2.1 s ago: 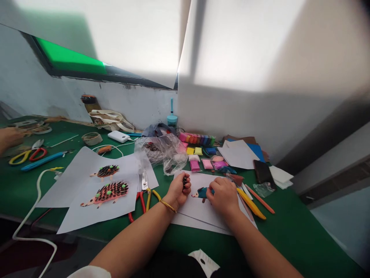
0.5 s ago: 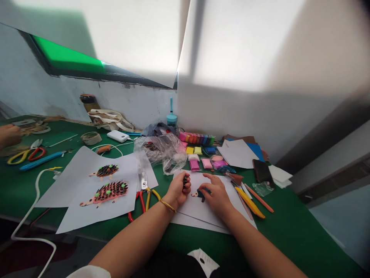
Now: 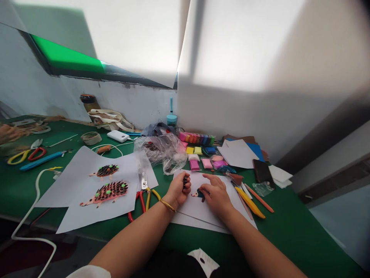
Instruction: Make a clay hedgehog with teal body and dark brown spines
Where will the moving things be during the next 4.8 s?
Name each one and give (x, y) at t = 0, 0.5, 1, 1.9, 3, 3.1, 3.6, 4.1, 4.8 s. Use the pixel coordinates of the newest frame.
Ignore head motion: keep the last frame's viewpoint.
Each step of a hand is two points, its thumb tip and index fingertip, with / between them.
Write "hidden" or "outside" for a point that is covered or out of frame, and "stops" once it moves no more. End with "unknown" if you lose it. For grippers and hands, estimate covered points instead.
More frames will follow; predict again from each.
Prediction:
handful of dark sunflower seeds: (186, 181) (185, 182) (185, 182) (193, 189) (187, 184) stops
left hand: (187, 172)/(187, 175) (187, 172)/(187, 175) (187, 172)/(187, 175) (197, 177)/(198, 187) (192, 176)/(191, 177) stops
right hand: (203, 189)/(201, 192) (204, 189)/(201, 191) (204, 189)/(202, 192) (203, 187)/(197, 181) (203, 190)/(202, 191) stops

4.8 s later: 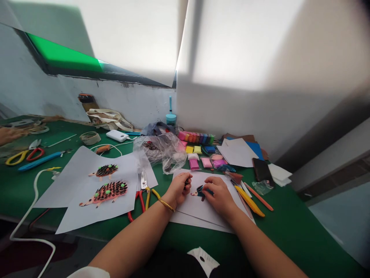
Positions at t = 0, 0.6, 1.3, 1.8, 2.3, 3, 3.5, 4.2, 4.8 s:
handful of dark sunflower seeds: (187, 183) (188, 184) hidden hidden hidden hidden (193, 194) (189, 191) (185, 185)
left hand: (192, 175)/(190, 176) (192, 175)/(191, 177) (192, 190)/(198, 186) (194, 192)/(200, 189) (195, 192)/(200, 189) (195, 192)/(200, 190) (201, 182)/(206, 183) (196, 181)/(197, 184) (188, 176)/(188, 178)

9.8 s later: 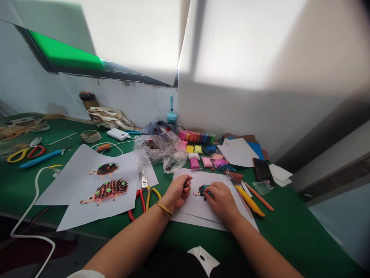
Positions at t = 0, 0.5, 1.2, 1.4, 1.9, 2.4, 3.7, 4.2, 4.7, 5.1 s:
handful of dark sunflower seeds: (186, 185) (186, 185) (186, 185) (186, 185) (189, 189) (190, 193) (187, 186) stops
right hand: (207, 193)/(206, 194) (207, 191)/(205, 194) (207, 191)/(205, 192) (206, 191)/(205, 192) (204, 187)/(199, 185) (200, 183)/(199, 187) (213, 184)/(210, 185) (212, 183)/(208, 184) (211, 185)/(207, 186) (210, 185)/(206, 187)

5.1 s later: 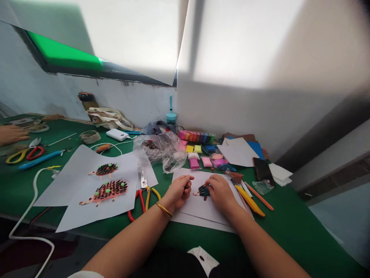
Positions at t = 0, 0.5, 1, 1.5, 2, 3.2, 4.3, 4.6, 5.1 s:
left hand: (192, 176)/(193, 177) (192, 176)/(193, 177) (192, 176)/(193, 177) (190, 173)/(195, 179) (196, 176)/(197, 187) (194, 177)/(196, 178) (194, 177)/(197, 179) (190, 173)/(198, 180) (200, 181)/(198, 187)
right hand: (210, 185)/(206, 186) (208, 185)/(206, 187) (209, 185)/(206, 187) (206, 184)/(202, 182) (197, 186)/(195, 189) (207, 183)/(204, 185) (208, 183)/(204, 185) (205, 182)/(200, 180) (201, 181)/(199, 185)

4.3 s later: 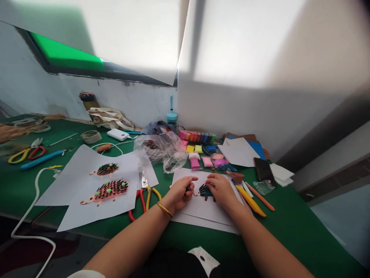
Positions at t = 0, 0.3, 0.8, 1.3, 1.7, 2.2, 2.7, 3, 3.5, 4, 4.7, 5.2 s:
left hand: (194, 177)/(197, 179) (191, 173)/(198, 180) (200, 181)/(199, 187) (197, 178)/(197, 181) stops
right hand: (209, 183)/(205, 185) (206, 182)/(201, 180) (202, 181)/(200, 185) (213, 182)/(211, 185) (210, 189)/(210, 191) (209, 187)/(207, 188) (209, 187)/(208, 188) (210, 186)/(208, 188) (209, 186)/(206, 188) (211, 187)/(208, 187) (212, 191)/(205, 188) (213, 191)/(205, 190)

